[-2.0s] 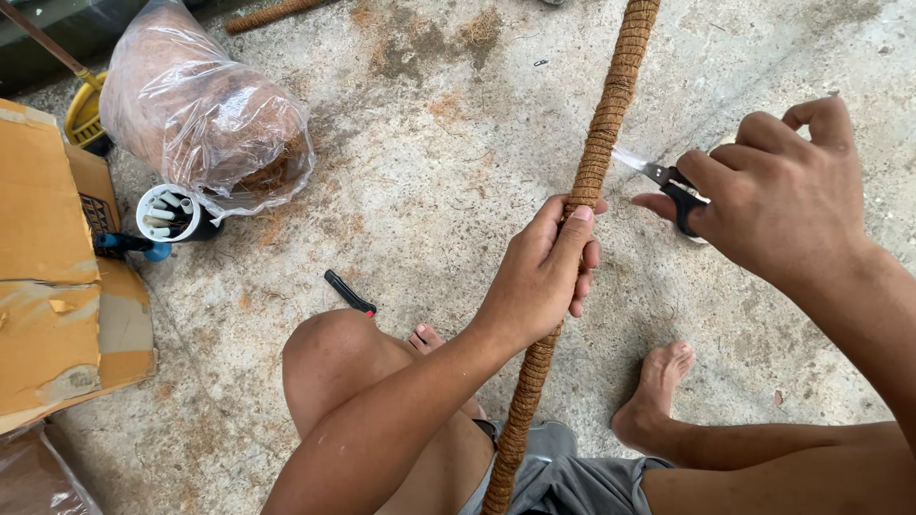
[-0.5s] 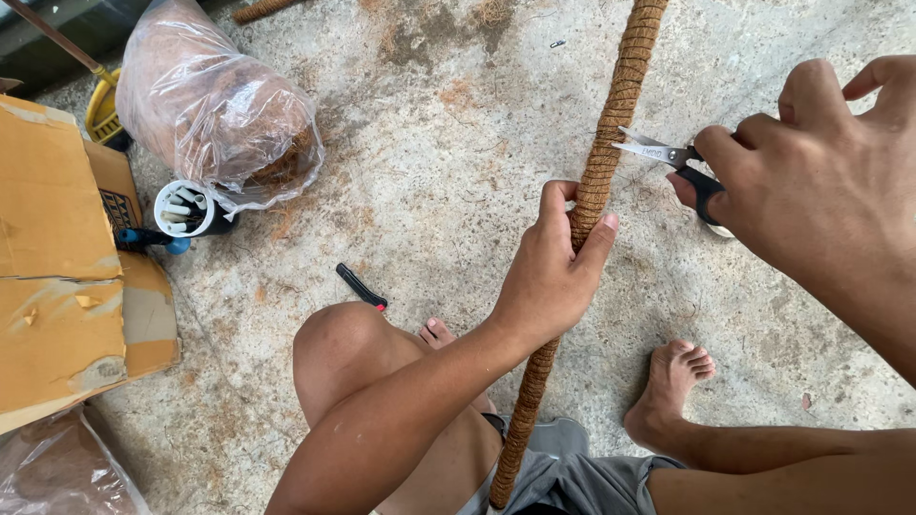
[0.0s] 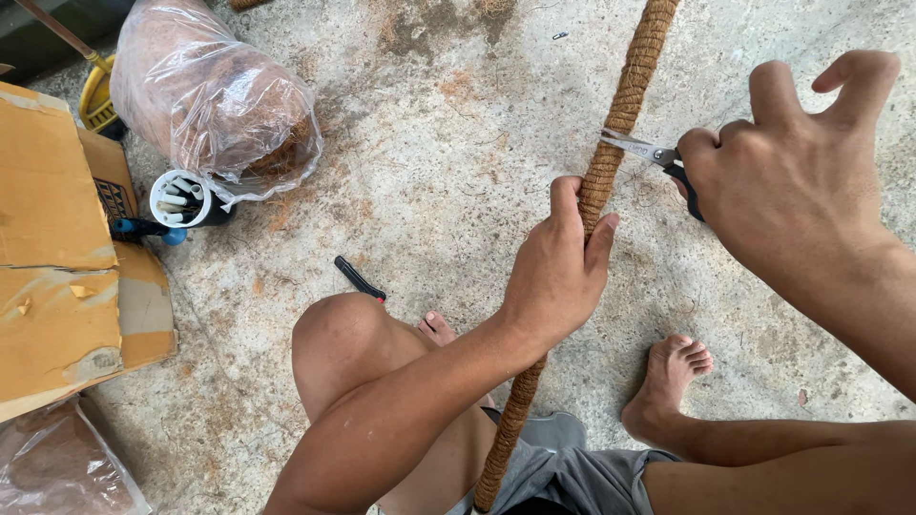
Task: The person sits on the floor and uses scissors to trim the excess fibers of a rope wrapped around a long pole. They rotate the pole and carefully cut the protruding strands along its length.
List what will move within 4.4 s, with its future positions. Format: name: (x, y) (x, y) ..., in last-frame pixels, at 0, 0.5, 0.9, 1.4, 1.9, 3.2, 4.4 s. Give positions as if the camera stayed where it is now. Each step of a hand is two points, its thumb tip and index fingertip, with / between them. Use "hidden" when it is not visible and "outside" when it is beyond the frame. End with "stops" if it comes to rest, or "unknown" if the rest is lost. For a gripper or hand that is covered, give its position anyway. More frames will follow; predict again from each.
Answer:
rope-wrapped coir pole: (581, 240) (577, 250) (583, 252) (581, 252) (583, 253) (585, 252) (574, 263)
black-handled scissors: (667, 159) (660, 175) (685, 170) (681, 173) (679, 174) (669, 189) (691, 184)
left hand: (615, 220)/(585, 194) (607, 219)/(584, 204) (616, 217)/(593, 204) (622, 217)/(592, 196) (615, 213)/(611, 213) (627, 228)/(600, 208) (623, 227)/(595, 202)
right hand: (723, 157)/(750, 172) (707, 193)/(744, 200) (688, 219)/(740, 165) (686, 209)/(747, 183) (685, 214)/(739, 169) (673, 228)/(738, 194) (681, 236)/(737, 187)

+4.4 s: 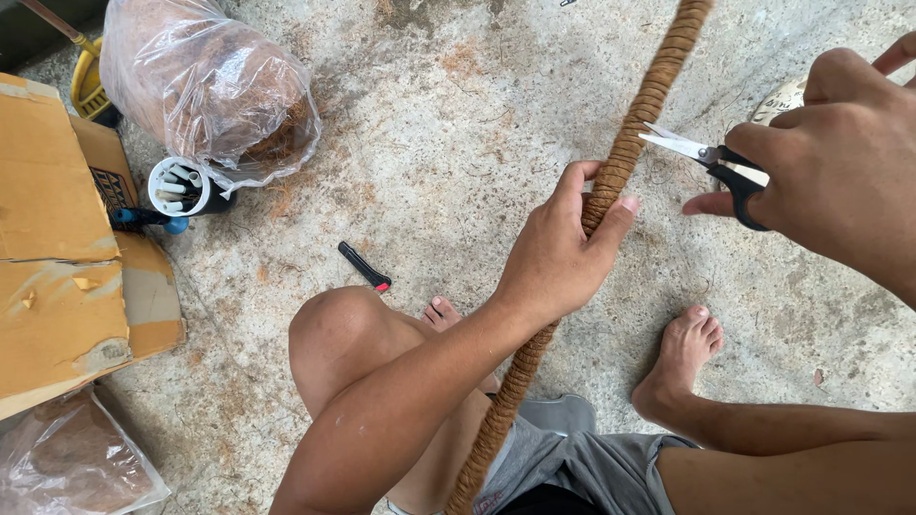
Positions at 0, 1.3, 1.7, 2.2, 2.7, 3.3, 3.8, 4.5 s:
black-handled scissors: (710, 157) (710, 139) (701, 143) (718, 140) (685, 160) (699, 147) (715, 130) (687, 167)
left hand: (633, 207)/(605, 180) (638, 191)/(627, 197) (637, 194)/(622, 194) (634, 189)/(622, 186) (621, 185)/(640, 193) (609, 180)/(627, 171) (604, 186)/(640, 179) (587, 160)/(624, 171)
right hand: (698, 215)/(761, 159) (703, 175)/(767, 131) (708, 172)/(758, 132) (694, 190)/(759, 144) (703, 192)/(764, 159) (698, 186)/(765, 140) (715, 175)/(783, 131) (679, 193)/(729, 139)

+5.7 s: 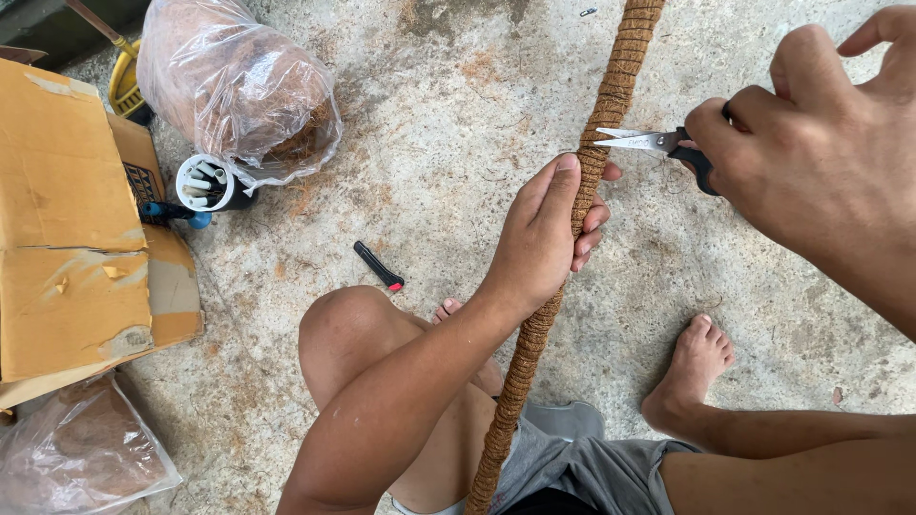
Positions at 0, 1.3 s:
black-handled scissors: (668, 143) (680, 123)
right hand: (723, 144)/(749, 124) (674, 157)/(747, 116)

